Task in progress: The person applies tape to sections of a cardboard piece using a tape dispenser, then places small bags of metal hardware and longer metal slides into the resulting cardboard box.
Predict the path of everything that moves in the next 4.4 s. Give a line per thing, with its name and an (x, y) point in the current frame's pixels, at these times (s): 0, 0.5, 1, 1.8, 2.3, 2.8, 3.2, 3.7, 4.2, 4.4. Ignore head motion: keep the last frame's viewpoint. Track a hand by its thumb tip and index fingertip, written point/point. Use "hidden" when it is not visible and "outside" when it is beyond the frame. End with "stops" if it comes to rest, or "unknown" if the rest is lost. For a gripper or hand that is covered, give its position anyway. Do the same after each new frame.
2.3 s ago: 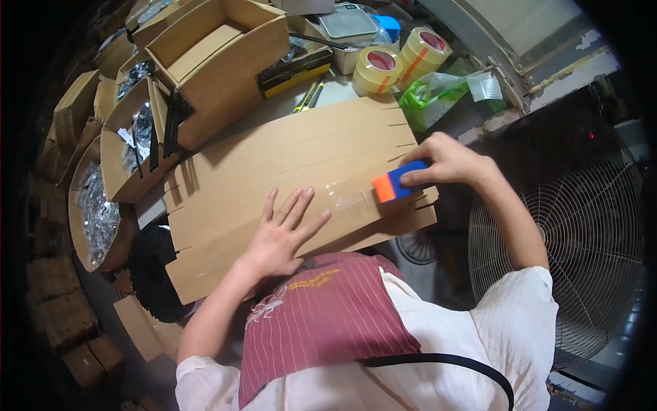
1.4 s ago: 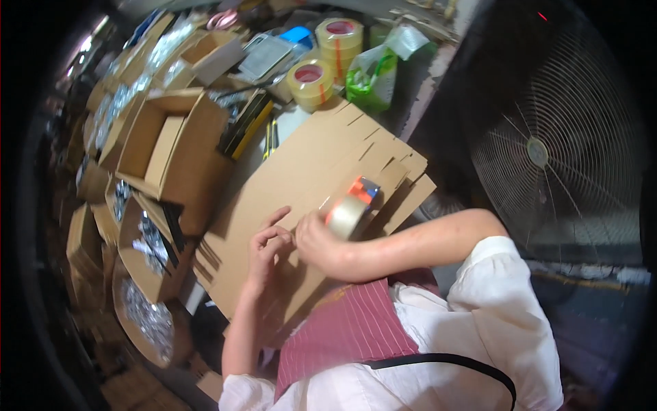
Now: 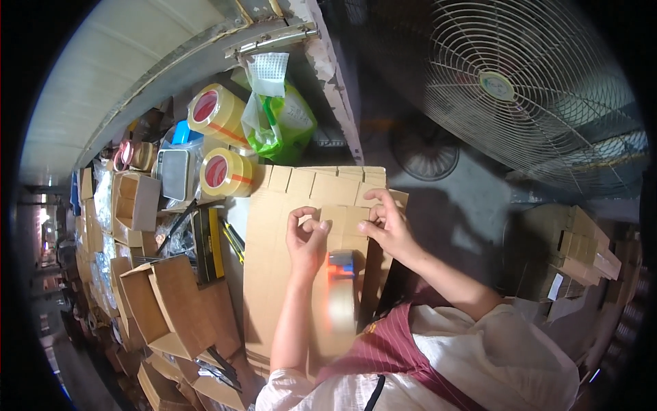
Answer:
orange and blue tape dispenser: (343, 290) (343, 290) (343, 290) (375, 305) (389, 296) (420, 233) (388, 250) (382, 267) (401, 227) (399, 229)
long narrow cardboard box: (334, 308) (331, 325) (342, 338) (342, 363) (348, 364) (346, 360) (341, 361) (349, 364) stops
left hand: (323, 225)/(317, 211) (324, 231)/(326, 226) (344, 242)/(343, 245) (371, 262)/(369, 271) (352, 306)/(354, 310) (349, 315)/(351, 313) (350, 324)/(347, 318) (353, 337)/(346, 330) (354, 341)/(350, 332) (359, 344)/(355, 335)
right hand: (362, 224)/(365, 204) (356, 253)/(363, 234) (378, 263)/(388, 260) (368, 371)/(367, 358) (414, 294)/(416, 267) (457, 207)/(451, 190) (412, 232)/(412, 210) (395, 269)/(398, 240) (418, 227)/(419, 200) (409, 228)/(404, 203)

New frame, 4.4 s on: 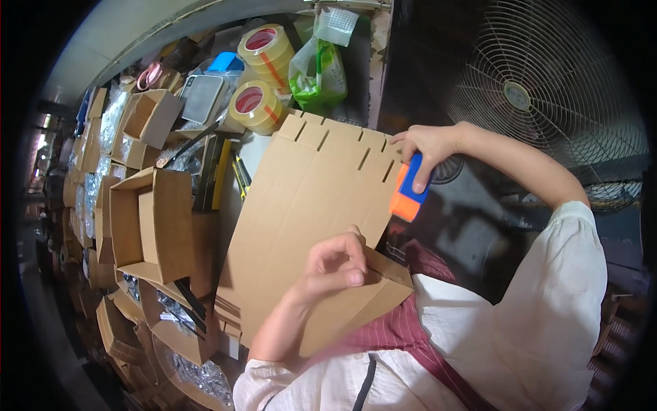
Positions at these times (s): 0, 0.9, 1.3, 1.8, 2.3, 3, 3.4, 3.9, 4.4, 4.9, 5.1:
orange and blue tape dispenser: (411, 190) (291, 282) (312, 164) (306, 158) stops
long narrow cardboard box: (349, 308) (330, 318) (310, 316) (298, 333) (297, 328) (320, 356) (266, 405) outside (218, 406) stops
flat slotted cardboard sheet: (303, 216) (303, 216) (303, 216) (303, 216) (303, 216) (303, 216) (303, 216) (303, 216) (282, 287) (303, 252) (298, 249)
left hand: (363, 281)/(360, 272) (348, 279)/(357, 256) (338, 250)/(353, 221) (313, 234)/(314, 213) (265, 379)/(269, 376) outside/(340, 402) outside outside (303, 362)/(280, 367) (344, 331)/(291, 347) (345, 328)/(289, 347)
right hand: (419, 191)/(417, 172) (317, 276)/(312, 262) (325, 179)/(325, 166) (361, 266)/(345, 238) (348, 219)/(344, 208) (286, 192)/(278, 207) (179, 357)/(200, 367) outside/(265, 408) (298, 279)/(288, 270) (344, 170)/(321, 147) (328, 163)/(313, 148)

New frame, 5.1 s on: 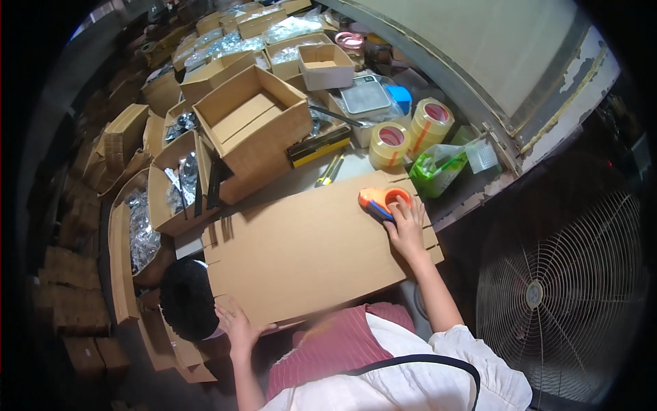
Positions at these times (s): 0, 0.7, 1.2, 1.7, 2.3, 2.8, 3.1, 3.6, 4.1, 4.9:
bundle of black metal rods: (197, 185) (197, 185) (200, 185) (176, 198) (215, 224) (293, 249) (295, 249) (297, 250) (290, 252) (291, 251)
white metal drawer slides: (176, 183) (176, 183) (176, 183) (176, 183) (176, 183) (176, 183) (181, 184) (152, 186) (277, 234) (274, 242)
left hand: (274, 329)/(226, 295) (262, 320)/(226, 287) (189, 199)/(217, 202) (185, 215)/(186, 225) (216, 295)/(217, 309) (207, 233)/(212, 228) (200, 192)/(193, 195) (164, 216)/(161, 204) (246, 253)/(253, 234) (253, 272)/(236, 244)
right hand: (389, 224)/(391, 206) (396, 218)/(399, 198) (307, 263)/(303, 250) (306, 270)/(301, 265) (270, 273)/(244, 262) (311, 248)/(303, 240) (309, 252)/(304, 236) (308, 264)/(305, 238) (328, 249)/(320, 228) (329, 242)/(325, 219)

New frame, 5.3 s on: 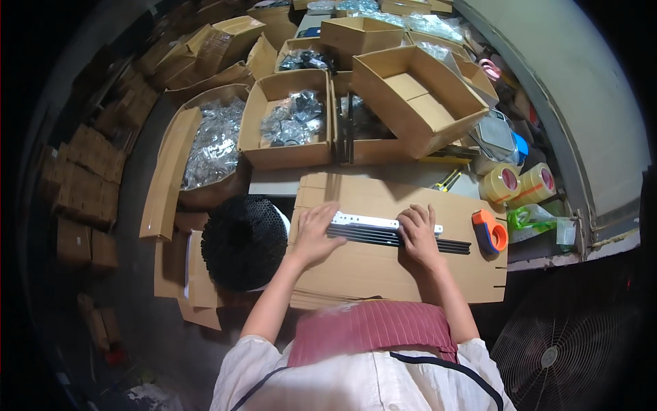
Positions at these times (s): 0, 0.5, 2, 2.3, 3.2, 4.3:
open cardboard box of hardware bags: (287, 119) (287, 119) (287, 119) (287, 119) (263, 128) (245, 315)
left hand: (342, 242)/(337, 206) (323, 250)/(299, 217) (314, 238)/(308, 216) (301, 210)/(287, 191) (238, 175)/(247, 167) (253, 373)/(248, 355)
right hand: (400, 229)/(399, 220) (451, 256)/(467, 238) (450, 260)/(465, 246) (453, 262)/(471, 249) (456, 263)/(463, 251) (300, 314)/(306, 261)

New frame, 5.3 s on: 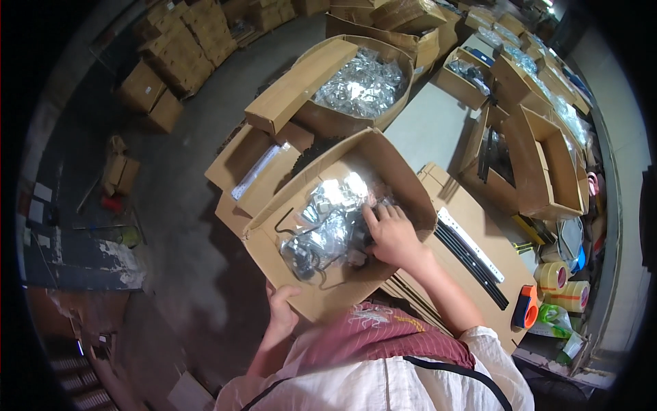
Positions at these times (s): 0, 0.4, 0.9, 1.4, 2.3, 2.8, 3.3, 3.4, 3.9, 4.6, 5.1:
open cardboard box of hardware bags: (334, 226) (327, 226) (330, 224) (319, 220) (352, 178) stops
small clear bag of casters and hardware: (376, 211) (390, 217) (444, 249) (469, 284) (452, 285) (431, 278) (438, 273) (435, 276) (439, 283) (438, 286) (432, 292)
left hand: (293, 289)/(288, 263) (288, 287)/(285, 261) (279, 280)/(281, 259) (271, 264)/(276, 246) (311, 211)/(293, 185) (431, 281)/(431, 266) (439, 286)/(432, 267) (438, 283)/(431, 269) (439, 290)/(441, 264) (428, 296)/(435, 270) (428, 298)/(433, 277)
right hand: (376, 233)/(370, 210) (408, 205)/(401, 190) (458, 260)/(438, 241) (474, 293)/(472, 285) (453, 293)/(453, 283) (436, 296)/(444, 278) (435, 303)/(444, 282) (427, 302)/(444, 282) (435, 296)/(450, 287) (433, 299)/(452, 288) (435, 309)/(444, 293)

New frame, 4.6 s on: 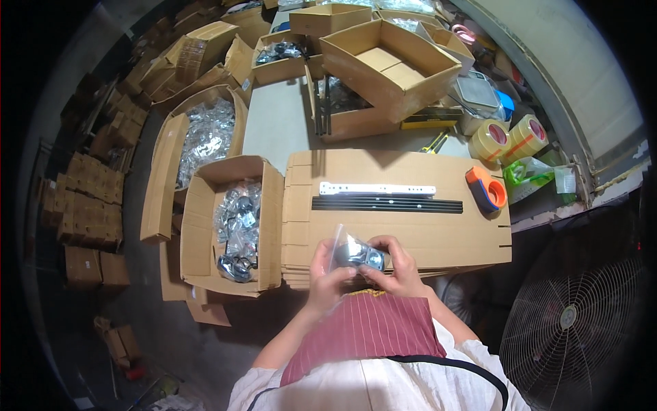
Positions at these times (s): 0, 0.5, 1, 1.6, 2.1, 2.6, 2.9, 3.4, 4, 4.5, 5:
orange and blue tape dispenser: (487, 190) (487, 190) (487, 190) (487, 190) (487, 190) (487, 190) (487, 190) (487, 190) (487, 190) (487, 190) (479, 173)
small clear bag of casters and hardware: (358, 255) (361, 262) (417, 227) (446, 205) (445, 203) (448, 202) (448, 202) (469, 204) (478, 220) (468, 206) (465, 214)
small clear bag of casters and hardware: hidden hidden hidden hidden (248, 202) (235, 196) (323, 223) (415, 214) (434, 208) (439, 209) (439, 209)
left hand: (353, 271)/(345, 243) (357, 272)/(352, 249) (340, 259)/(335, 239) (216, 211)/(209, 197) (257, 213)/(246, 208) (236, 195)/(223, 186) (312, 212)/(299, 184) (429, 205)/(427, 182) (445, 184)/(450, 175) (442, 231)/(451, 190) (298, 173)/(305, 166)
right hand: (363, 269)/(374, 246) (376, 274)/(377, 253) (425, 229)/(425, 218) (457, 203)/(462, 193) (455, 191)/(456, 181) (402, 201)/(404, 182) (387, 208)/(403, 175) (464, 212)/(477, 196) (472, 228)/(488, 217) (459, 210)/(470, 196) (483, 195)/(483, 180)

